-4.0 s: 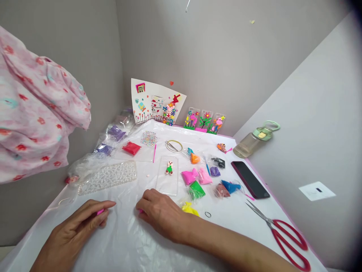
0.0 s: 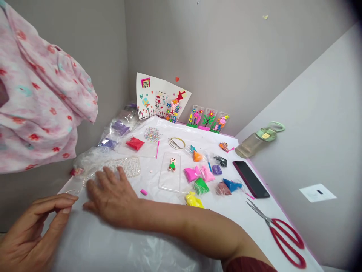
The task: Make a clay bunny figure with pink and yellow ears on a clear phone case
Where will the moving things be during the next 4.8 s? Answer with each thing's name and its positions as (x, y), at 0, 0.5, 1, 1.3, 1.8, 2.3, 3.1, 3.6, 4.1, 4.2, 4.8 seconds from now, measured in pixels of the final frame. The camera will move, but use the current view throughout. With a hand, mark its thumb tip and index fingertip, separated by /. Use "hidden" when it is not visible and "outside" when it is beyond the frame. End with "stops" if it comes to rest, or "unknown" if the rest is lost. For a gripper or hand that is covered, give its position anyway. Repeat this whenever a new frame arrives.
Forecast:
pink clay ear piece: hidden hidden (118, 205) (117, 207) (136, 175) (171, 141) (167, 145) (167, 146) (167, 148) (167, 148) (172, 147)
pink clay ear piece: (144, 192) (144, 192) (144, 192) (143, 191) (160, 179) (186, 139) (177, 149) (177, 149) (178, 148) (178, 148) (182, 146)
right hand: (82, 204)/(90, 182) (79, 210)/(81, 189) (135, 169)/(139, 172) (140, 196)/(145, 188) (160, 179)/(153, 177) (185, 140)/(182, 137) (176, 150)/(173, 149) (176, 150)/(173, 149) (176, 149)/(173, 148) (176, 149)/(173, 149) (177, 144)/(176, 147)

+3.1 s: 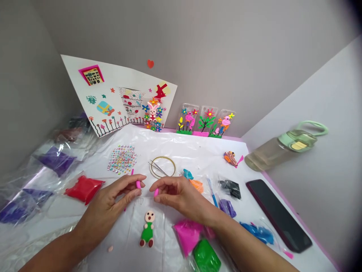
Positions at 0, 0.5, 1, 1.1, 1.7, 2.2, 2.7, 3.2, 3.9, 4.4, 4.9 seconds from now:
pink clay ear piece: (139, 185) (140, 187) (140, 189) (139, 190) (145, 192) (149, 197) (149, 200) (152, 198) (148, 202) (146, 196) (149, 198)
left hand: (143, 188)/(145, 179) (142, 191)/(148, 183) (145, 195)/(146, 184) (144, 195)/(146, 185) (146, 196)/(149, 189) (150, 200)/(148, 198) (147, 205)/(148, 202) (149, 203)/(149, 193) (150, 205)/(149, 203) (148, 200)/(149, 199) (149, 200)/(152, 198)
right hand: (152, 200)/(149, 195) (154, 198)/(148, 195) (153, 196)/(149, 193) (153, 197)/(149, 193) (147, 201)/(150, 196) (149, 200)/(148, 201) (149, 201)/(151, 201) (153, 198)/(153, 199) (149, 207)/(151, 200) (154, 196)/(153, 206) (159, 191)/(155, 198)

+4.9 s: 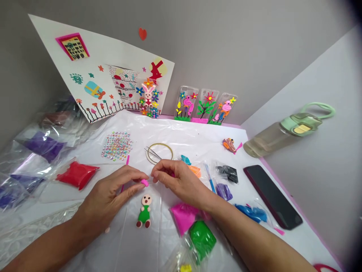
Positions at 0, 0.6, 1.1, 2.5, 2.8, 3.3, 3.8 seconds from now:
pink clay ear piece: (145, 182) (145, 189) (146, 190) (145, 194) stops
left hand: (145, 184)/(148, 182) (144, 189)/(148, 189) (142, 189)/(149, 187) (142, 192)/(148, 193) (142, 192)/(146, 195) (148, 196)/(150, 186) (145, 189)/(148, 190)
right hand: (155, 176)/(151, 183) (154, 178)/(150, 185) (154, 179)/(149, 186) (153, 187)/(151, 194) (153, 187)/(151, 193) (152, 182)/(147, 170) (146, 185)/(136, 178)

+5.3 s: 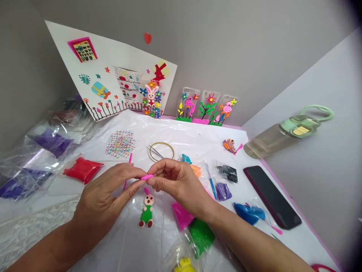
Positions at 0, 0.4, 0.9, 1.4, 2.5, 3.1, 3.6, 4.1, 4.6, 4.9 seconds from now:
clear phone case with clay bunny: (145, 226) (145, 226) (145, 226) (145, 226) (145, 226) (145, 226) (136, 225) hidden hidden hidden
pink clay ear piece: (147, 190) (147, 190) (147, 190) (147, 190) (147, 190) (147, 190) (147, 181) hidden hidden hidden
pink clay ear piece: (147, 178) (147, 176) (153, 186) (153, 191) (153, 190) (154, 190) (154, 180) hidden hidden hidden
left hand: (145, 180)/(147, 178) (144, 179)/(144, 174) (141, 185)/(147, 187) (145, 188)/(147, 194) (147, 189)/(147, 195) (138, 186)/(139, 182) (142, 181)/(140, 169) unknown
right hand: (143, 182)/(147, 177) (146, 177)/(148, 176) (155, 185)/(153, 187) (156, 190)/(153, 190) (157, 188)/(153, 189) (166, 183)/(162, 182) (164, 183)/(155, 179) unknown

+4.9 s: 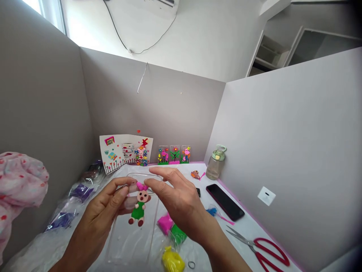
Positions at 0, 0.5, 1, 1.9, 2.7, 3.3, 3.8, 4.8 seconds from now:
clear phone case with clay bunny: (134, 222) (134, 224) (132, 224) (132, 222) (133, 212) (130, 222) (131, 226) (130, 228)
pink clay ear piece: (140, 186) (141, 188) (139, 186) (138, 186) (134, 181) (128, 191) (126, 195) (125, 196)
pink clay ear piece: (145, 187) (148, 188) (146, 187) (146, 186) (141, 179) (136, 187) (135, 191) (134, 191)
left hand: (131, 186)/(134, 181) (131, 188)/(133, 182) (129, 187)/(132, 181) (130, 185)/(131, 181) (123, 181)/(123, 172) (123, 192)/(128, 186) (121, 196)/(128, 188) (122, 197)/(129, 192)
right hand: (161, 186)/(143, 184) (154, 188)/(148, 186) (152, 188)/(146, 185) (150, 187)/(144, 183) (148, 182)/(144, 184) (144, 186)/(140, 190) (143, 189)/(139, 193) (142, 191)/(137, 195)

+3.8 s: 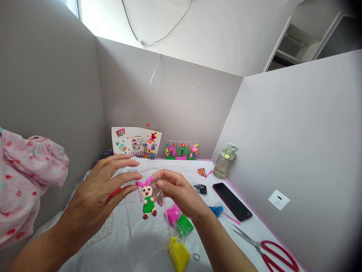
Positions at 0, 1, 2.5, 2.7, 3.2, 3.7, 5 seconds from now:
clear phone case with clay bunny: (149, 214) (148, 215) (143, 211) (140, 211) (140, 210) (140, 208) (139, 203)
left hand: (136, 184)/(142, 178) (136, 186)/(143, 182) (131, 173)/(131, 158) (138, 173)/(136, 159) (134, 172)/(134, 162) (132, 180)/(137, 175) (141, 181)/(139, 179)

